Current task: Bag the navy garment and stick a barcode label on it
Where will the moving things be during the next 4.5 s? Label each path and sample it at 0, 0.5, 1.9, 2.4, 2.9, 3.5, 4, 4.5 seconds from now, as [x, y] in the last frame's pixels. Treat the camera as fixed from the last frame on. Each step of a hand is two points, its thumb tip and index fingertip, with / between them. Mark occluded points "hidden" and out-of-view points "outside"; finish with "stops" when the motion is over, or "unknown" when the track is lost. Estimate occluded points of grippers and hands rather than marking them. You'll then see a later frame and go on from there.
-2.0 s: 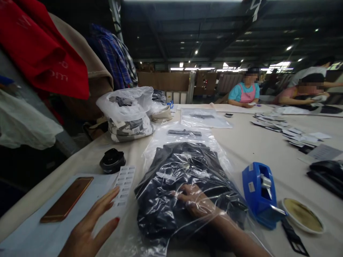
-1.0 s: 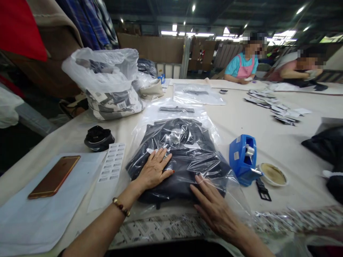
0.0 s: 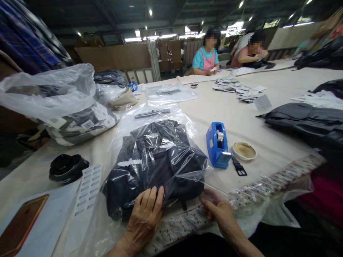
left hand: [160, 205]/[163, 190] [159, 192]/[161, 183] [160, 197]/[163, 188] [157, 210]/[163, 196] [155, 223]/[165, 205] [146, 218]/[145, 195] [161, 215]/[158, 186] [180, 206]/[188, 183]
right hand: [201, 197]/[202, 191] [199, 196]/[196, 191] [203, 227]/[206, 234] [225, 200]/[211, 195] unknown

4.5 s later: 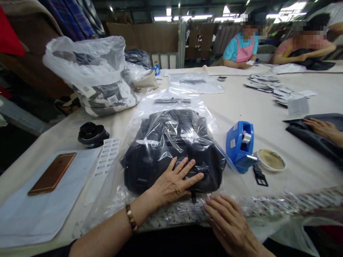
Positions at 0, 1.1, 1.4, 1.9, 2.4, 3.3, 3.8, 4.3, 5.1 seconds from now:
piece of clear tape: hidden hidden hidden hidden hidden hidden [249, 148] [250, 171] hidden
left hand: [188, 195]/[202, 175] [191, 194]/[189, 191] [196, 203]/[191, 192] [190, 191]/[189, 192] [188, 189]/[190, 192] [189, 187]/[192, 192] [187, 187]/[190, 192] [188, 187]/[190, 193] [188, 189]/[190, 191]
right hand: [215, 215]/[203, 204] [202, 190]/[202, 197] [204, 189]/[204, 197] [205, 190]/[206, 195] [239, 196]/[230, 198] [258, 180]/[256, 178] [247, 146]/[248, 154] [254, 169]/[247, 174] [230, 213]/[233, 226]

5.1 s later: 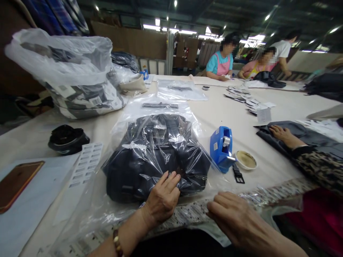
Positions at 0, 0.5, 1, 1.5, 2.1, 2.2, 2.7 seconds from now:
left hand: [177, 192]/[178, 194] [177, 192]/[179, 192] [175, 193]/[179, 191] [174, 193]/[178, 192] [144, 213]/[150, 208] [126, 219]/[134, 211] [115, 208]/[115, 213]
right hand: [215, 211]/[218, 223] [193, 186]/[193, 192] [188, 189]/[193, 189] [197, 178]/[200, 177] [190, 199]/[180, 187] stops

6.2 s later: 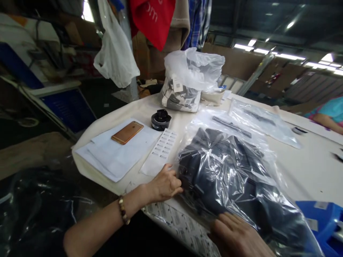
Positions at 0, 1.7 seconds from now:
navy garment in clear plastic bag: [230, 182] [218, 174]
right hand: [208, 223]/[209, 236] [183, 184]/[185, 188]

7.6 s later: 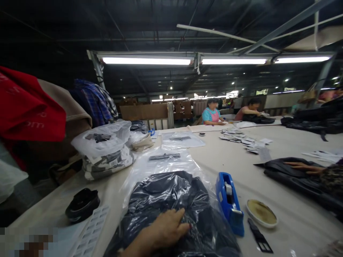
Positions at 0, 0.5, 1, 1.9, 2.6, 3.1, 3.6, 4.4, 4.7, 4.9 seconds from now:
navy garment in clear plastic bag: [169, 218] [168, 222] [167, 222] [165, 221] [168, 220] [169, 221] [168, 222] [166, 221] [167, 224] [166, 224]
left hand: [188, 224]/[183, 210] outside/[162, 243] outside/[153, 239] outside/[143, 239] outside/[144, 241] outside/[138, 249] outside/[145, 244] outside/[150, 247] outside/[155, 251] outside/[154, 249]

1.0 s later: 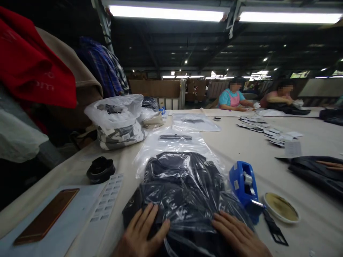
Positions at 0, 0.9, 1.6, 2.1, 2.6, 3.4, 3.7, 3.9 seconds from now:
left hand: [147, 233]/[170, 218] [141, 244]/[160, 215] [142, 244]/[161, 217] [140, 247]/[155, 223] [140, 255]/[161, 218] [145, 249]/[166, 222] [150, 254]/[170, 225] [150, 247]/[169, 224]
right hand: [227, 243]/[211, 221] [229, 256]/[217, 224] [229, 256]/[215, 225] outside/[216, 230] unknown

